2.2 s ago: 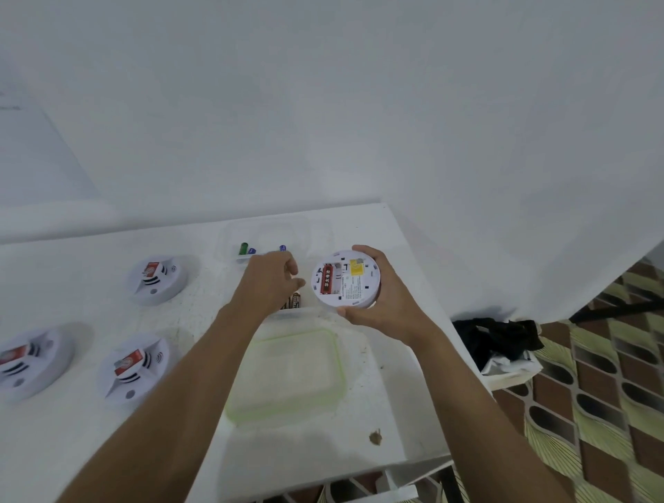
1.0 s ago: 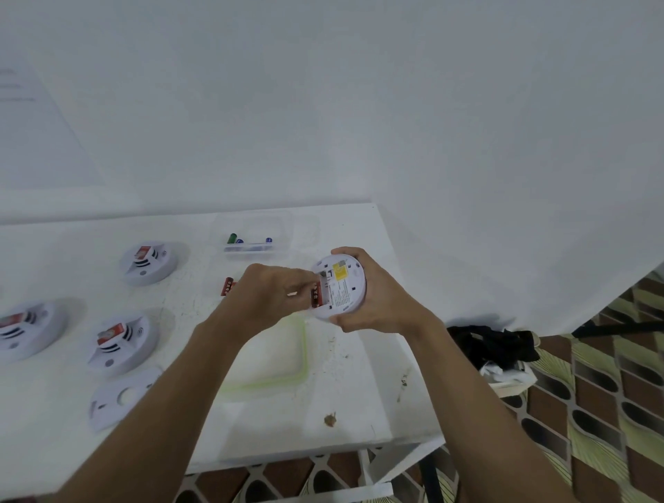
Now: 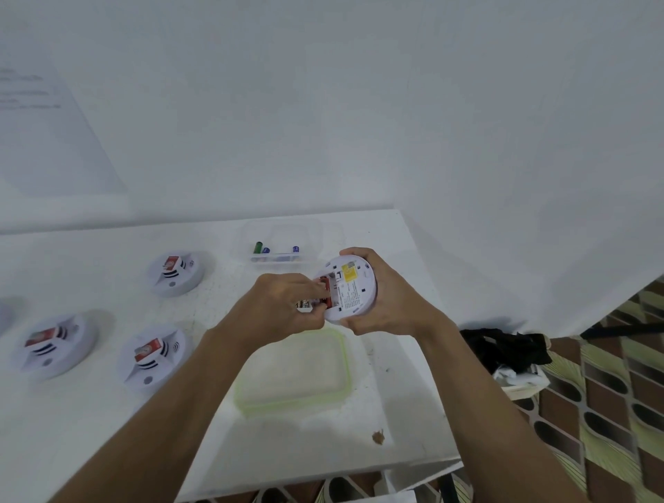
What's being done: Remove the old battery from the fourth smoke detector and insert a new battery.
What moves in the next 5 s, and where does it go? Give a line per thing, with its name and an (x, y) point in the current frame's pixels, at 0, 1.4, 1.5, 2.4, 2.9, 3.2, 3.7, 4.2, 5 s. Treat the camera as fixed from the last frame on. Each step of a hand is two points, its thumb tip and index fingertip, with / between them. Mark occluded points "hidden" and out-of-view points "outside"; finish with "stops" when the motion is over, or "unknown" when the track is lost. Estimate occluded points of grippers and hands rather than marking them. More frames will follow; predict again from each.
white round smoke detector: (348, 286) (362, 269) (363, 267) (353, 240) (355, 235) (352, 236) (350, 241) (352, 245) (357, 248)
red AA battery: (326, 291) (316, 272) (319, 288) (322, 296) stops
blue and yellow AA battery: (296, 250) (296, 250) (296, 250) hidden hidden (324, 208) (335, 226) (339, 244) (349, 246)
left hand: (319, 302)/(325, 295) (314, 248)/(311, 268) (322, 263)/(307, 282) (305, 241)/(295, 241) (302, 232)/(307, 238) (324, 209)/(325, 201) (338, 221)/(334, 213) (339, 236)/(345, 234) (285, 250)/(293, 250)
right hand: (335, 318)/(342, 258) (356, 303)/(367, 249) (358, 300)/(370, 247) (342, 267)/(363, 219) (343, 260)/(366, 217) (340, 261)/(363, 216) (343, 269)/(359, 221) (344, 273)/(358, 228) (346, 275)/(366, 227)

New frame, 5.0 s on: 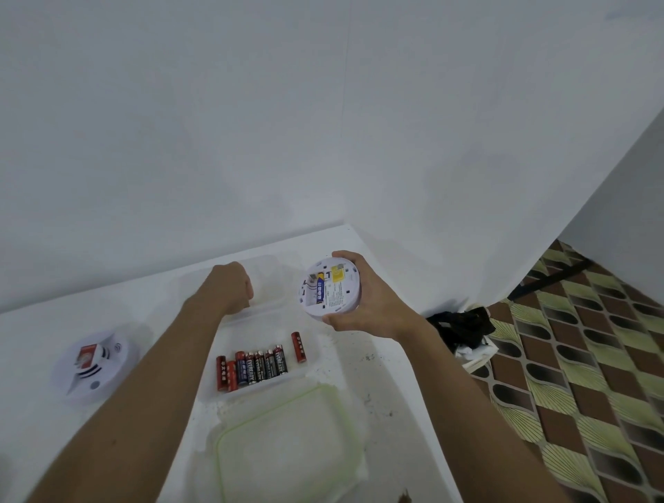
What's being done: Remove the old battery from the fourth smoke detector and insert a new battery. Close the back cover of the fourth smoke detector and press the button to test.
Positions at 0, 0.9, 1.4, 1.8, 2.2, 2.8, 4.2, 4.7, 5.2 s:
white round smoke detector: (330, 287) (337, 294) (344, 312) (358, 349) (364, 390) (298, 426) outside outside outside
blue and yellow AA battery: (321, 287) (326, 294) (334, 313) (345, 351) (347, 395) (281, 432) outside hidden hidden
blue and yellow AA battery: hidden (304, 284) (324, 323) (356, 377) (359, 429) (280, 472) hidden hidden hidden
left hand: (240, 300)/(248, 297) (304, 267)/(292, 276) (297, 320)/(317, 306) (338, 351)/(339, 344) (342, 423)/(343, 392) (278, 465)/(279, 429) outside outside outside
right hand: (325, 322)/(333, 260) (334, 331)/(342, 267) (337, 354)/(348, 281) (354, 395)/(359, 316) (366, 447)/(358, 346) (310, 493)/(296, 381) outside outside outside

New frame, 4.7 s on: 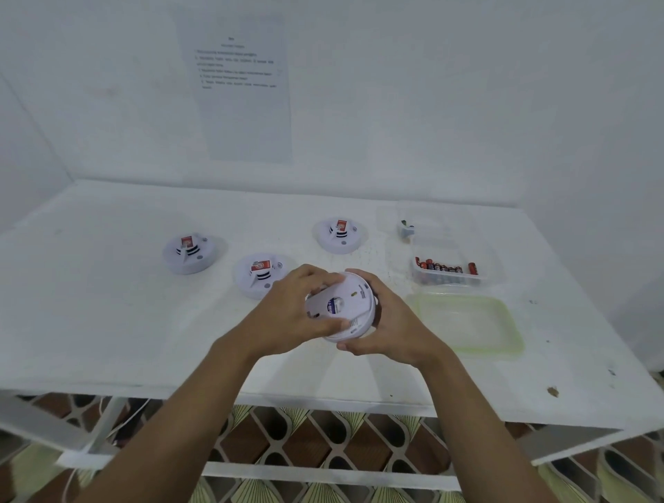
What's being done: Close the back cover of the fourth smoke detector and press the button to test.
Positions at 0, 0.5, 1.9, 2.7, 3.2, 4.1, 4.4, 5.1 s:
white round smoke detector: (345, 305) (326, 304) (295, 284) (300, 279) (292, 270) (284, 261) (287, 244) (303, 221)
white plastic back cover: (336, 304) (320, 301) hidden hidden hidden hidden hidden hidden
left hand: (347, 320)/(344, 275) (327, 317)/(328, 273) (261, 273)/(269, 248) (307, 300)/(278, 247) (297, 291)/(267, 238) (283, 277)/(264, 234) (284, 258)/(261, 227) (299, 232)/(283, 208)
right hand: (342, 348)/(343, 278) (324, 344)/(325, 276) (325, 283)/(318, 269) (327, 281)/(328, 260) (321, 275)/(322, 251) (315, 260)/(313, 238) (317, 245)/(314, 225) (331, 218)/(324, 209)

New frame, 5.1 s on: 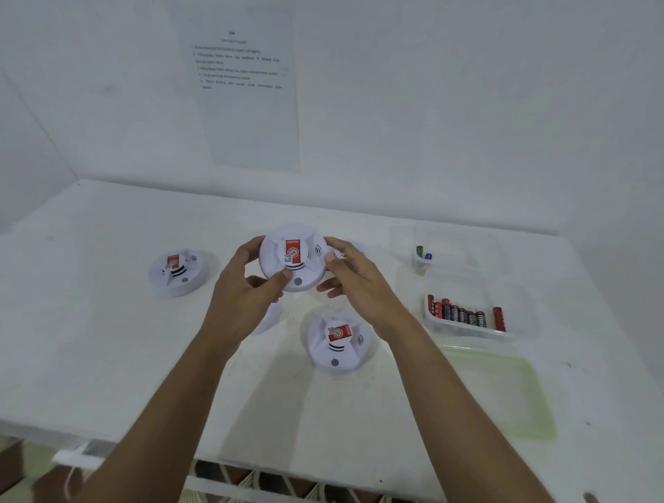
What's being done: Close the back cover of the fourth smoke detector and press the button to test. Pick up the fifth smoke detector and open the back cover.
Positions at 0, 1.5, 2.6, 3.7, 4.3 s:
white round smoke detector: (294, 256) (251, 234) (263, 235) stops
left hand: (288, 269)/(272, 238) (242, 243)/(234, 215) (258, 238)/(250, 242) (121, 275)/(128, 259) (120, 287)/(124, 272)
right hand: (327, 253)/(322, 240) (269, 237)/(275, 222) (266, 237)/(274, 238) (159, 282)/(183, 243) (150, 287)/(176, 245)

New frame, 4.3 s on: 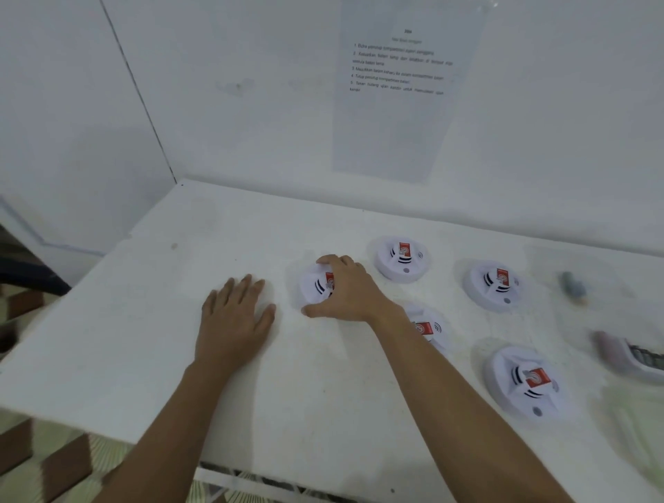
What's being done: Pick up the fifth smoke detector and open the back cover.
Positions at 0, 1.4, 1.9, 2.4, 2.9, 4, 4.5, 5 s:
white round smoke detector: (326, 285) outside outside outside outside outside outside outside
white plastic back cover: hidden (650, 472) outside (637, 450) (602, 434) (625, 452) (572, 431) (549, 464)
left hand: (270, 308)/(259, 288) outside outside outside outside/(627, 436) outside/(653, 457) (630, 502)/(596, 433) outside/(561, 453)
right hand: (303, 310)/(317, 263) outside outside outside outside/(641, 414) outside outside outside

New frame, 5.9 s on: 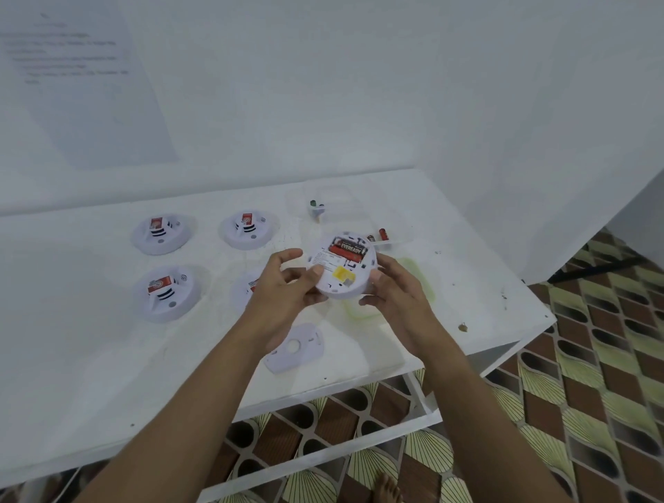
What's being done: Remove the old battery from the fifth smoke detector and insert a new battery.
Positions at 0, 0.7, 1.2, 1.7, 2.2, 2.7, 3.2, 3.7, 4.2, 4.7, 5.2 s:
white round smoke detector: (342, 264) (369, 267) (384, 256) (407, 252) (416, 240) (430, 222) (437, 219) (446, 222) (448, 229) (454, 235) (440, 233)
red AA battery: (345, 253) (359, 263) (373, 257) (395, 253) (398, 231) (392, 207) (387, 236) hidden hidden hidden hidden
black AA battery: (351, 246) (350, 261) (365, 258) (387, 257) (398, 248) (415, 224) (421, 220) (433, 224) (438, 234) (442, 239) (424, 221)
left hand: (320, 267)/(306, 254) (341, 256)/(338, 240) (353, 258)/(373, 242) (374, 238)/(393, 239) (401, 223)/(391, 228) (386, 200)/(379, 198) (386, 224)/(378, 228) (434, 230)/(433, 224) (442, 238)/(437, 234) (445, 244)/(444, 234) (415, 207)/(422, 215)
right hand: (365, 269)/(358, 254) (380, 242)/(365, 236) (381, 293)/(379, 230) (404, 281)/(399, 224) (415, 263)/(410, 213) (428, 245)/(428, 201) (436, 240)/(434, 199) (443, 244)/(438, 200) (444, 255)/(438, 207) (454, 261)/(444, 215) (442, 256)/(432, 211)

